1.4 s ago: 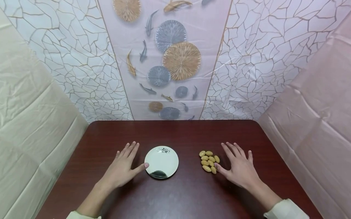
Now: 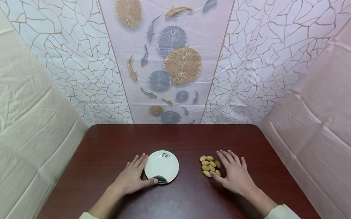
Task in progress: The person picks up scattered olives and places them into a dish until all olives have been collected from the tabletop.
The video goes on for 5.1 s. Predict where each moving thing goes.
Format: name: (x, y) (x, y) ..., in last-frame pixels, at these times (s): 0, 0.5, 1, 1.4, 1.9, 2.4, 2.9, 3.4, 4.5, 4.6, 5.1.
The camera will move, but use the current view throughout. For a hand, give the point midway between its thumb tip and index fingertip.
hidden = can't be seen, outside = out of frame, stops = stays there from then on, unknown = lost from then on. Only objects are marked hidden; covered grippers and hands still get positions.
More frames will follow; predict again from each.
yellow olive: (207, 173) (207, 173) (207, 173) (207, 173) (207, 173) (207, 174) (203, 171) (195, 169) (182, 165) (180, 165) (176, 165)
right hand: (216, 161) (217, 163) (216, 168) (213, 175) (212, 175) (211, 174) (207, 172) (200, 170) (186, 166) (184, 166) (180, 166)

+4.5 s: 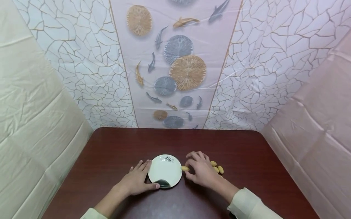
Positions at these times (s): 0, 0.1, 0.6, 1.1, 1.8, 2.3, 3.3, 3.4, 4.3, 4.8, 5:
yellow olive: (185, 168) (183, 169) (180, 169) (175, 170) (171, 172) (169, 172) (167, 179) stops
right hand: (189, 169) (188, 170) (184, 170) (180, 170) (175, 171) (173, 172) (173, 172) (174, 172) (187, 171) (196, 170) (200, 170)

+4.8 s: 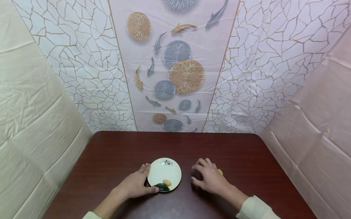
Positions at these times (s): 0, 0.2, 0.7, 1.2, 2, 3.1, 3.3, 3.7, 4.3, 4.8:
yellow olive: (207, 176) (207, 176) (207, 176) (208, 177) (201, 174) (186, 173) (184, 173) (180, 173) (176, 173) (173, 174)
right hand: (195, 173) (199, 173) (205, 177) (208, 177) (202, 174) (187, 173) (185, 172) (182, 172) (178, 173) (175, 174)

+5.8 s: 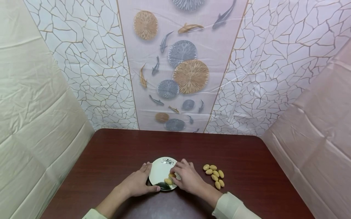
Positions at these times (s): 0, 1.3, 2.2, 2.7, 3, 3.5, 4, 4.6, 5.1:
right hand: (174, 176) (173, 175) (188, 172) (199, 172) (205, 172) (211, 173) (211, 173) stops

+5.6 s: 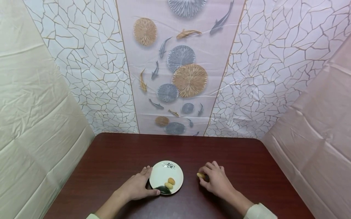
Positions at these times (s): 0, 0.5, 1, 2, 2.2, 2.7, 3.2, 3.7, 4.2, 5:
yellow olive: (201, 175) (195, 174) (189, 174) (179, 176) (178, 175) (175, 176) stops
right hand: (203, 175) (197, 174) (190, 174) (181, 176) (180, 176) (177, 176) (175, 175) (175, 174) (179, 174) (194, 176)

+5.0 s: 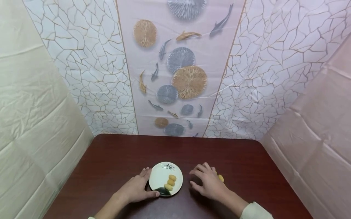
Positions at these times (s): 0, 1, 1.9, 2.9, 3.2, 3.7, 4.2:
yellow olive: (206, 172) (206, 172) (206, 172) (202, 173) (199, 172) (192, 173) (187, 173)
right hand: (193, 177) (210, 176) (208, 172) (205, 173) (201, 173) (195, 173) (189, 173)

